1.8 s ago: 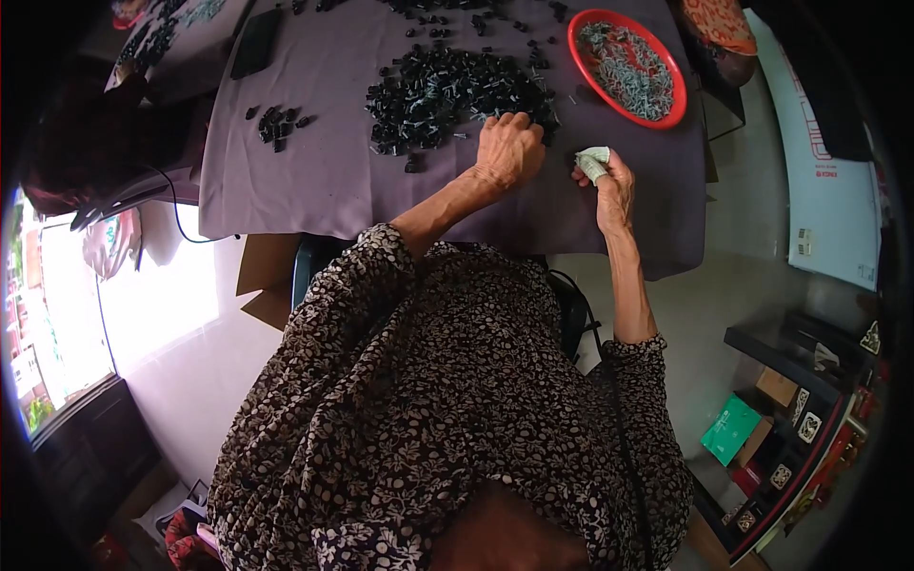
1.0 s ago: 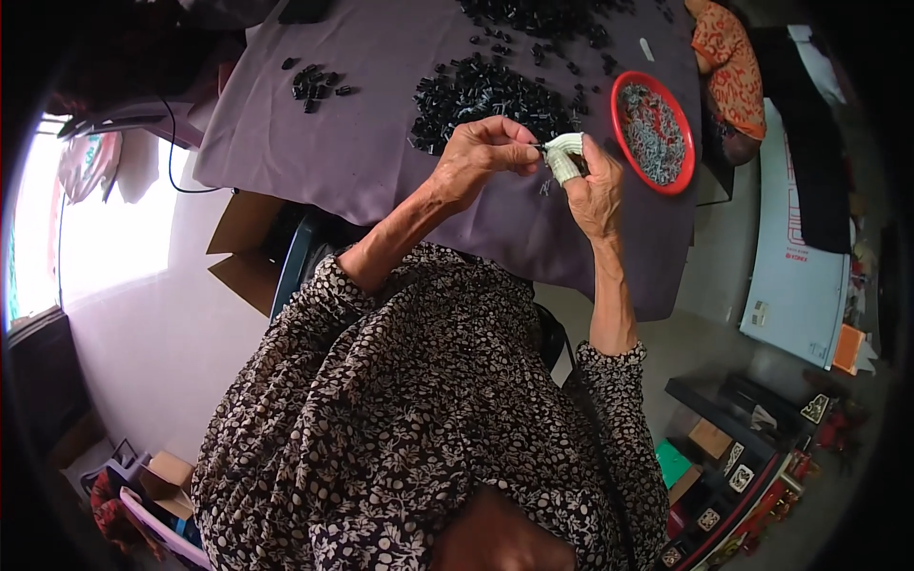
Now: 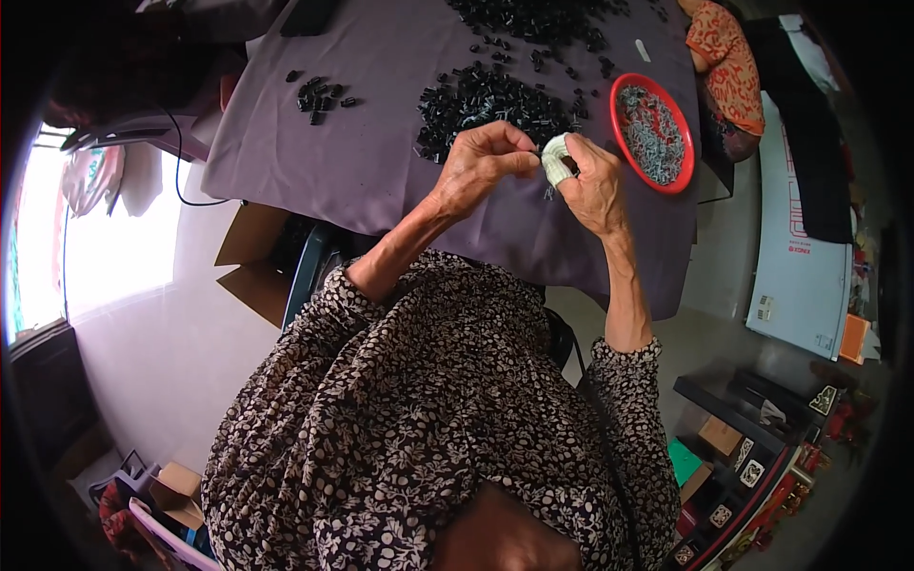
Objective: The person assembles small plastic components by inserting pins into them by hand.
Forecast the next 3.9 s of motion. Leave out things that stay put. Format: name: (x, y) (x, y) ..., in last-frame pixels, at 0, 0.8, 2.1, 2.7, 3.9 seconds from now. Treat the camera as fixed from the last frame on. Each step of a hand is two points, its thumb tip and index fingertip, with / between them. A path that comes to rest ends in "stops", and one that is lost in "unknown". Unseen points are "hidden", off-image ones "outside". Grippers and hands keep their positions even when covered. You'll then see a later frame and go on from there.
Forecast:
small black plastic component: (538, 154) (466, 99) (440, 121) (476, 148) (530, 125)
left hand: (533, 158)/(532, 152) (465, 103)/(468, 97) (438, 124)/(439, 118) (467, 148)/(468, 144) (519, 136)/(521, 123)
right hand: (555, 159)/(561, 150) (470, 181)/(468, 170) (460, 186)/(459, 179) (493, 167)/(496, 159) (551, 129)/(543, 113)

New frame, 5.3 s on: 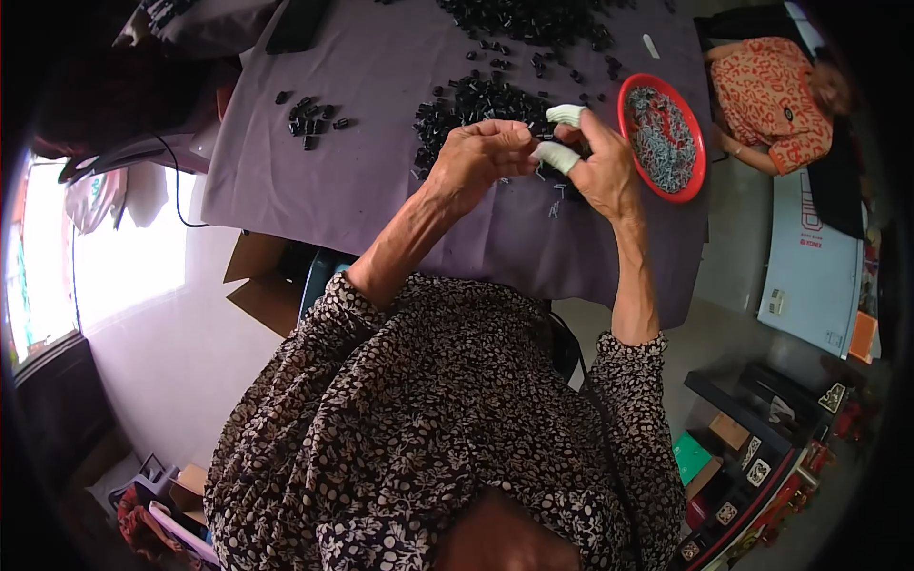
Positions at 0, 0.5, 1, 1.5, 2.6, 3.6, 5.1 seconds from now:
small black plastic component: (537, 133) (536, 158) (537, 179) (536, 209) hidden hidden hidden
left hand: (525, 131)/(528, 136) (526, 149)/(532, 155) (533, 176)/(536, 179) (532, 212)/(533, 216) (379, 127)/(375, 114) (475, 193)/(481, 184) (503, 173)/(505, 172)
right hand: (546, 145)/(556, 118) (541, 168)/(547, 157) (531, 180)/(551, 180) (519, 219)/(546, 214) (555, 140)/(551, 129) (525, 174)/(523, 170) (528, 201)/(528, 193)

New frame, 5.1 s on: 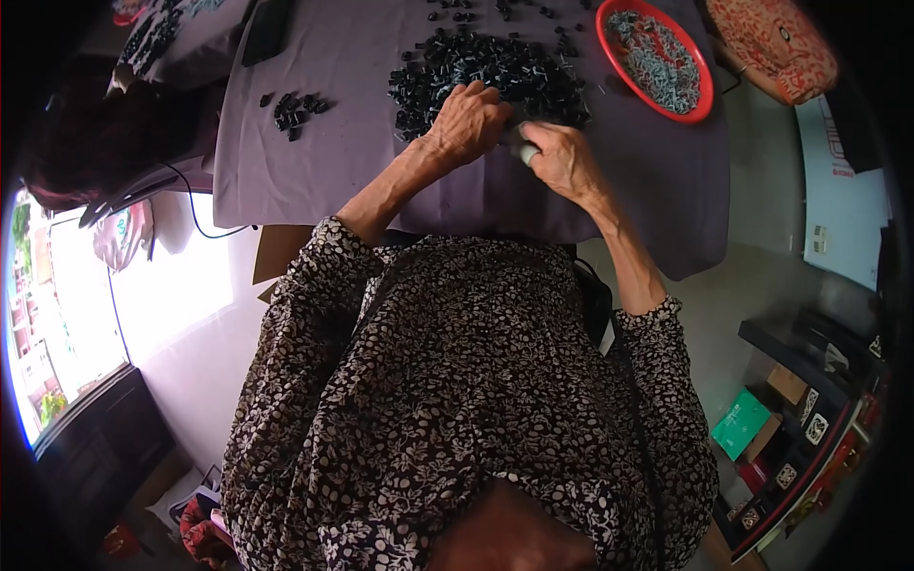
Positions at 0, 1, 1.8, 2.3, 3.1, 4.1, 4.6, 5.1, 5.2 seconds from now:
small black plastic component: hidden (479, 106) (483, 118) (502, 117) (516, 103) (536, 86) (516, 80) (523, 88) (520, 88)
left hand: (496, 121)/(498, 120) (472, 112)/(473, 107) (477, 119)/(483, 115) (500, 126)/(500, 110) (507, 117)/(510, 101) (532, 93)/(535, 85) (511, 87)/(518, 79) (519, 95)/(523, 87) (516, 93)/(519, 85)
right hand: (527, 144)/(525, 136) (523, 138)/(524, 130) (526, 131)/(525, 122) (527, 115)/(532, 103) (534, 106)/(531, 94) (546, 81)/(535, 72) (580, 127)/(574, 119) (569, 129)/(567, 126) (568, 127)/(567, 123)

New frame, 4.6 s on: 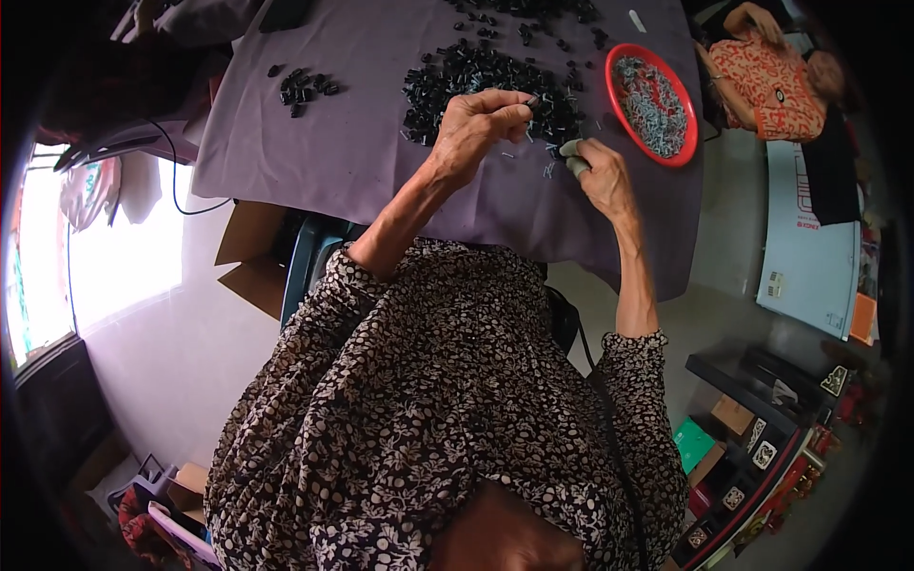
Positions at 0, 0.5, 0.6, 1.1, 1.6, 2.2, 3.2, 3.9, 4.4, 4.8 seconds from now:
small gray pin: hidden hidden hidden hidden hidden (558, 106) (548, 96) (543, 94) hidden hidden
right hand: (574, 157)/(570, 149) (561, 158)/(561, 154) (561, 156)/(561, 151) (562, 157)/(562, 150) (565, 150)/(566, 144) (576, 108)/(568, 91) (580, 95)/(559, 85) (562, 103)/(550, 88) (554, 107)/(547, 92) (531, 115)/(539, 93)

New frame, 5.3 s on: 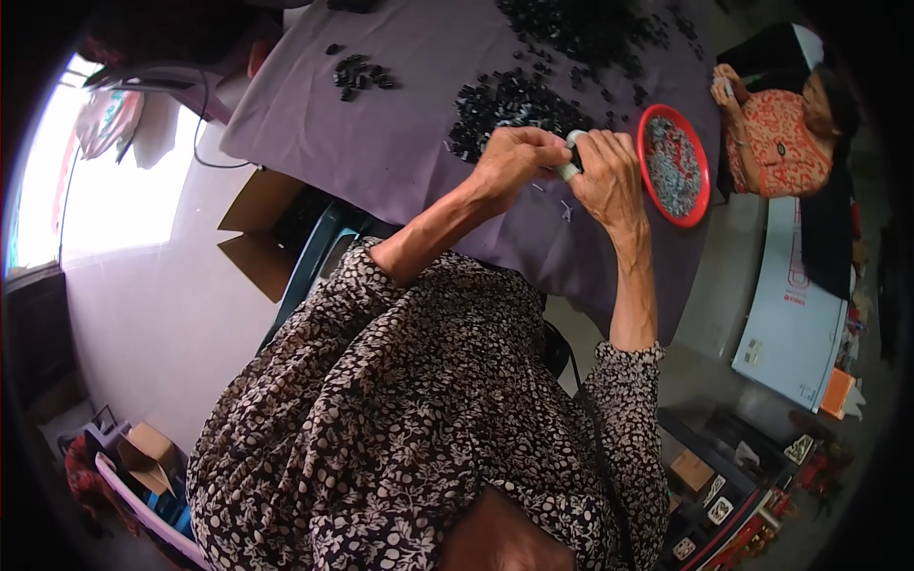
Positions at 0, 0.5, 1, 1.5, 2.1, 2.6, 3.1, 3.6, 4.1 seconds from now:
small black plastic component: (570, 148) (569, 157) (567, 161) (574, 167) (410, 93) (419, 92) stops
left hand: (568, 152)/(567, 152) (568, 165)/(564, 166) (566, 167)/(563, 169) (572, 171)/(570, 175) (409, 98)/(408, 90) (568, 170)/(576, 157) (589, 178)/(588, 172) (560, 170)/(560, 165) (541, 237)/(538, 231)
right hand: (575, 158)/(583, 153) (563, 165)/(581, 166) (564, 168)/(577, 168) (552, 172)/(583, 180) (604, 141)/(580, 137) (612, 142)/(586, 134) (605, 144)/(580, 136) (655, 164)/(638, 151) (594, 209)/(598, 201)

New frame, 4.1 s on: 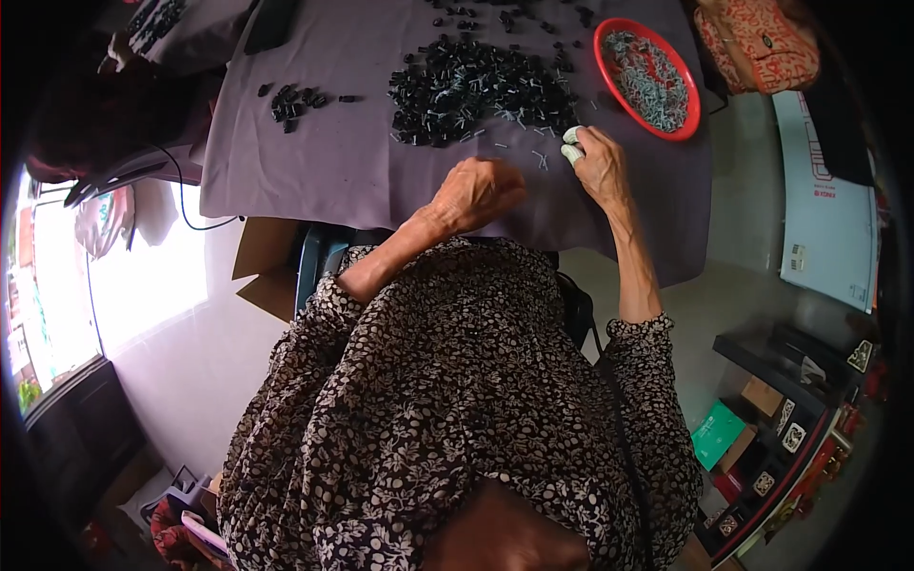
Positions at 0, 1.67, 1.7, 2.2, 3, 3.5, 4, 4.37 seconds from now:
small black plastic component: hidden (452, 77) (453, 80) (470, 91) (493, 98) (490, 91) (480, 79) (463, 87)
left hand: (520, 194)/(516, 189) (440, 79)/(450, 74) (440, 81)/(450, 76) (456, 94)/(465, 87) (480, 101)/(489, 94) (481, 94)/(485, 88) (471, 91)/(475, 85) (454, 87)/(456, 85)
right hand: (574, 147)/(574, 137) (521, 111)/(518, 103) (519, 113)/(517, 105) (513, 137)/(512, 130) (510, 103)/(505, 84) (506, 89)/(497, 72) (496, 84)/(486, 69) (501, 113)/(496, 110)

